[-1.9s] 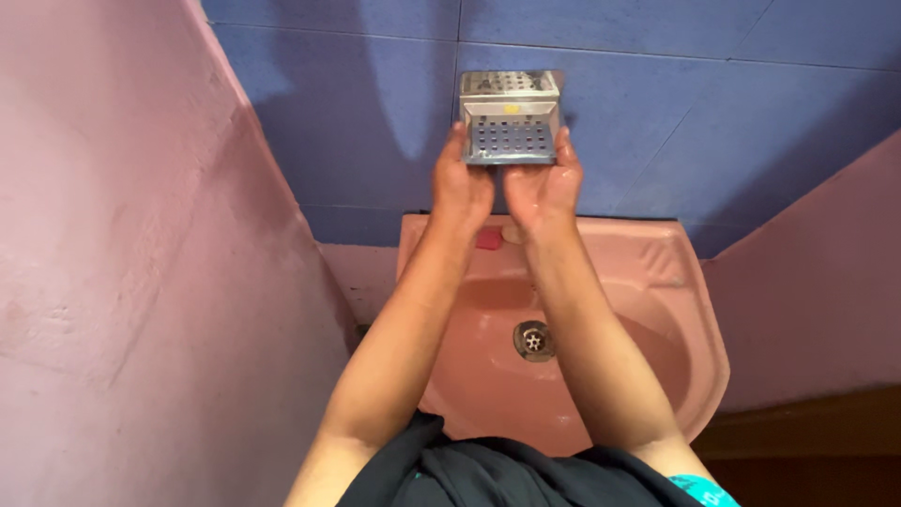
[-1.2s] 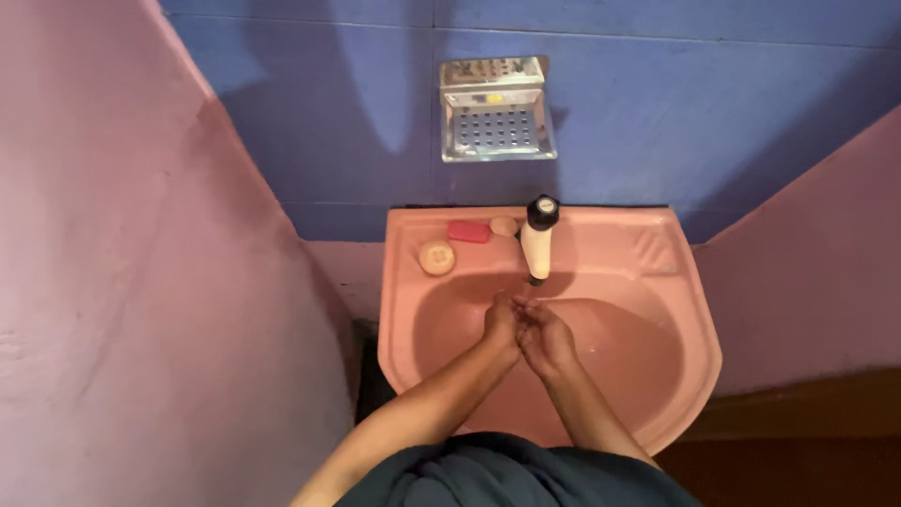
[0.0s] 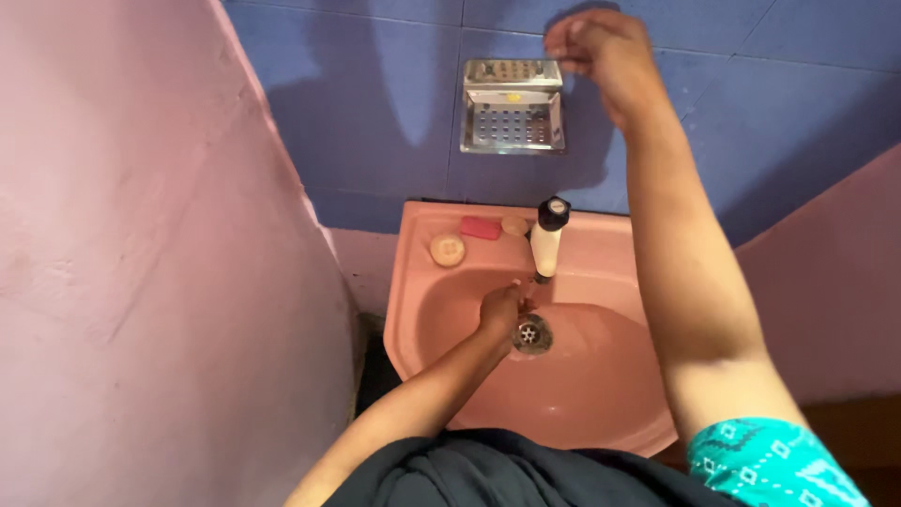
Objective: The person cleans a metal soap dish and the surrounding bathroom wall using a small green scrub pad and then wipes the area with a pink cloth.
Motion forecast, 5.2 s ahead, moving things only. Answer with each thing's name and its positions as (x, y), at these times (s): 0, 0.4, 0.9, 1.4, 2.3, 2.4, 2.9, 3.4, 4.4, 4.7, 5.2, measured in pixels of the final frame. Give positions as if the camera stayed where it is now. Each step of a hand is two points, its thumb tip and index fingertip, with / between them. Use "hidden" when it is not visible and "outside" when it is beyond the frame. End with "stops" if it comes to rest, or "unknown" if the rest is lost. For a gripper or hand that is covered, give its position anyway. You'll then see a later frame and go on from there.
left hand: (518, 282)/(525, 298) (509, 289)/(512, 290) (524, 279)/(538, 282) (514, 276)/(521, 284) (511, 268)/(528, 275) (516, 269)/(535, 278) (523, 278)/(539, 285) (521, 289)/(538, 297) (512, 283)/(523, 285) (533, 282)/(547, 288) (525, 294)/(535, 298)
right hand: (587, 35)/(567, 40) (612, 168)/(599, 173) (559, 286)/(545, 282) (565, 16)/(544, 17) (548, 284)/(535, 276) (549, 285)/(536, 277) outside outside (537, 293)/(528, 279) (588, 272)/(580, 271) (737, 75)/(798, 79)

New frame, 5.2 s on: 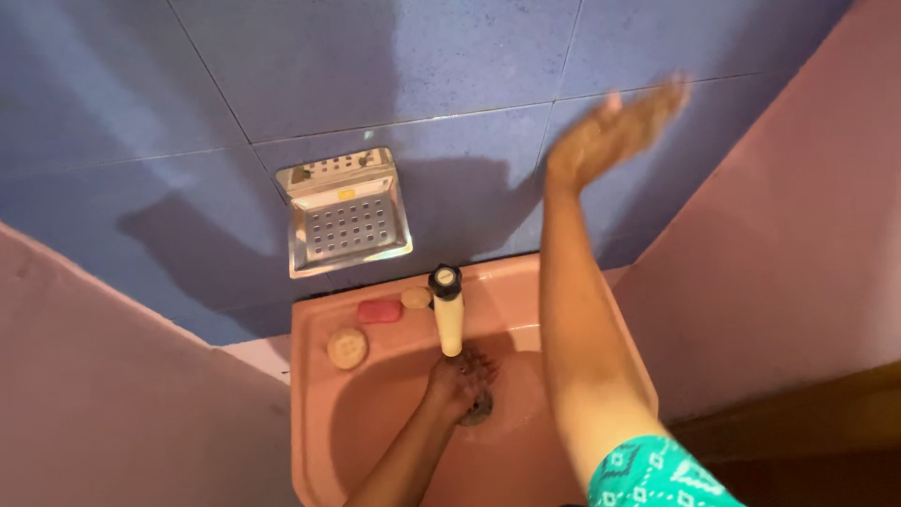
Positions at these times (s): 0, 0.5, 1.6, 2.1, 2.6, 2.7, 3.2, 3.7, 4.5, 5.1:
left hand: (462, 350)/(473, 353) (466, 343)/(479, 351) (458, 338)/(475, 347) (439, 352)/(462, 348) (459, 340)/(471, 334) (447, 342)/(470, 338) (445, 356)/(458, 360) (347, 367)/(358, 366) (279, 390)/(292, 390) (281, 399)/(296, 398)
right hand: (586, 98)/(648, 88) (629, 29)/outside (515, 137)/(563, 109) (508, 214)/(536, 226) (468, 340)/(468, 327) (460, 351)/(458, 337) (448, 355)/(455, 359) (124, 182)/(109, 102) (244, 207)/(232, 159) (262, 305)/(220, 307)

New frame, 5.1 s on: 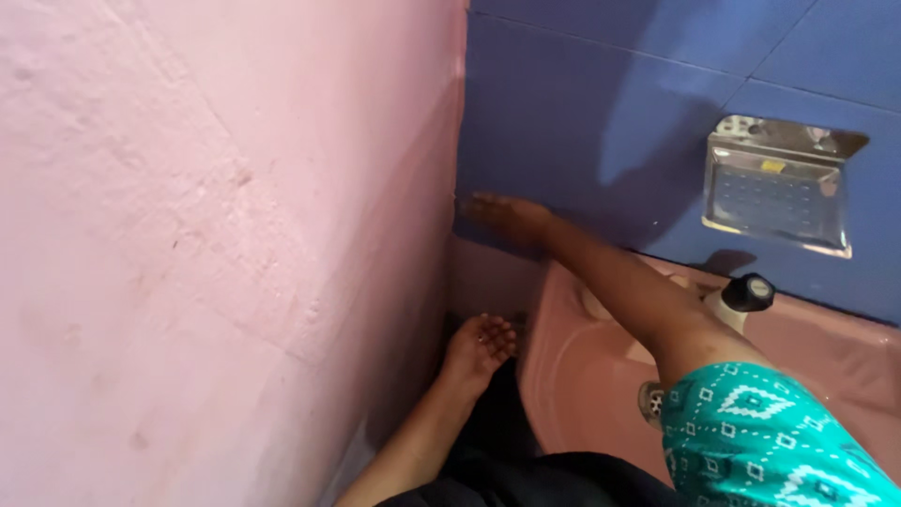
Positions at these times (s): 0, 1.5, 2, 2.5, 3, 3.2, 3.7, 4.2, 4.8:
left hand: (482, 319)/(495, 326) (631, 355)/(644, 365) (637, 362)/(650, 373) (629, 344)/(641, 360) (633, 319)/(644, 328) (640, 246)/(645, 210) (682, 246)/(687, 207) (716, 230)/(701, 207) (717, 233)/(701, 208)
right hand: (501, 230)/(468, 214) (653, 365)/(639, 363) (661, 371)/(645, 368) (653, 357)/(646, 360) (713, 374)/(710, 368) (866, 291)/(861, 286) (753, 273)/(720, 233) (695, 383)/(680, 375) (771, 371)/(762, 371)

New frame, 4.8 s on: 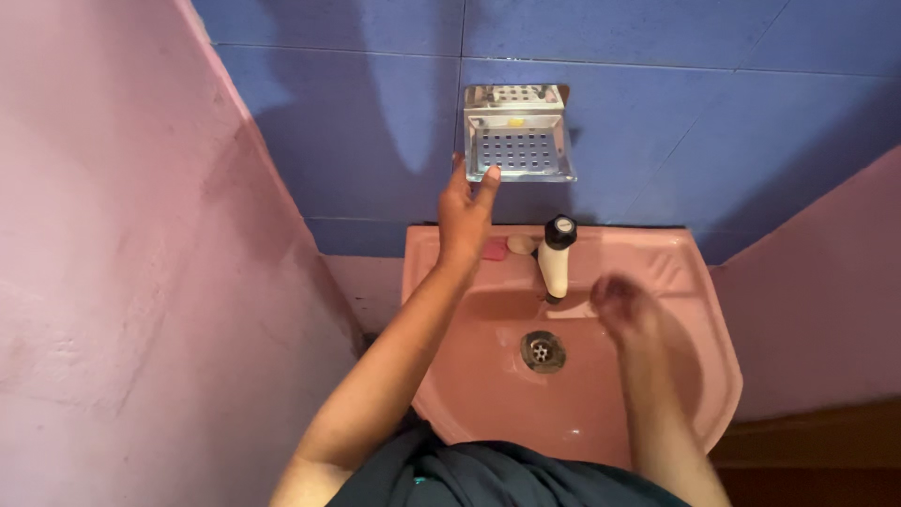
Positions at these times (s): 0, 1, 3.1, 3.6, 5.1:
left hand: (493, 167)/(487, 151) (504, 238)/(508, 246) (499, 265)/(500, 266) (514, 305)/(532, 313) (582, 384)/(573, 355)
right hand: (622, 272)/(614, 274) (570, 288)/(567, 279) outside (582, 275)/(576, 269) (718, 421)/(722, 427)

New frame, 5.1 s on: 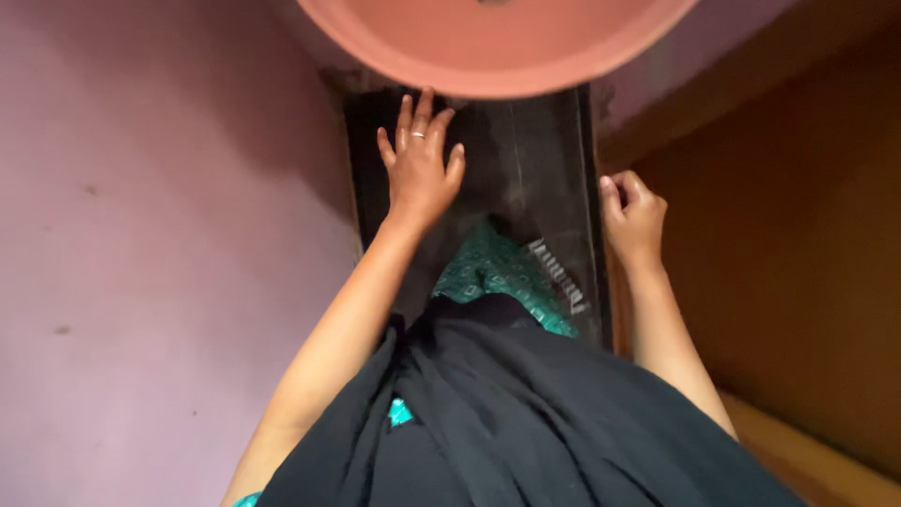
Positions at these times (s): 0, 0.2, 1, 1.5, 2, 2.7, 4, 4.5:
pink cloth: hidden hidden (591, 228) (591, 228) (591, 228) (591, 228) (499, 236) (460, 184)
left hand: (458, 148)/(447, 113) (476, 154)/(462, 126) (570, 259)/(555, 231) (598, 304)/(574, 261) (588, 294)/(564, 274) (551, 277)/(533, 265) (438, 239)/(439, 231) (407, 170)/(406, 180)
right hand: (605, 176)/(611, 183) (632, 201)/(638, 204) (665, 233)/(663, 233) (661, 194)/(661, 194) (642, 227)/(639, 226) (603, 254)/(595, 249) (502, 228)/(500, 226) (476, 168)/(460, 171)

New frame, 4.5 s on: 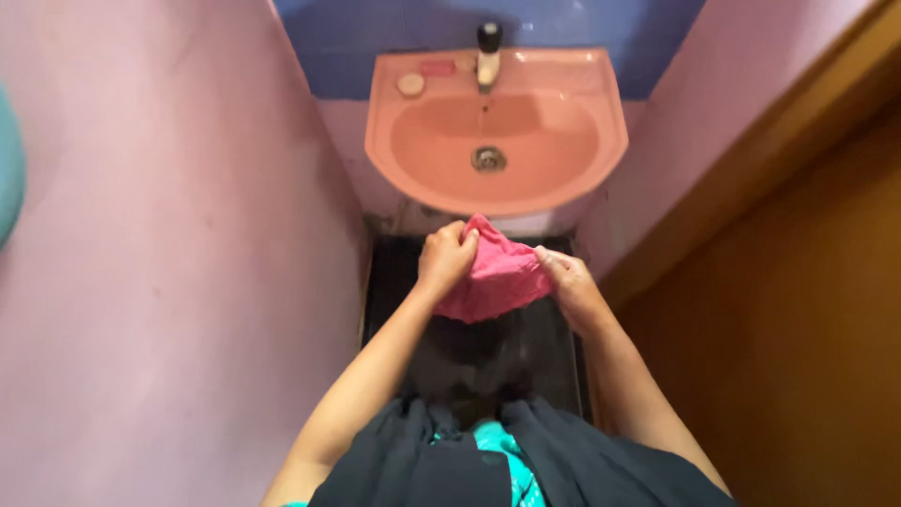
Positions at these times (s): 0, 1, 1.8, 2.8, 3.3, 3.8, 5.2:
pink cloth: (494, 273) (448, 185) outside outside (596, 7) (569, 19) (542, 65)
left hand: (475, 234)/(465, 242) (482, 126)/(483, 129) outside (462, 36)/(483, 10) outside outside outside
right hand: (539, 256)/(520, 254) (503, 150)/(489, 149) outside outside outside (577, 13)/outside (588, 15)/outside

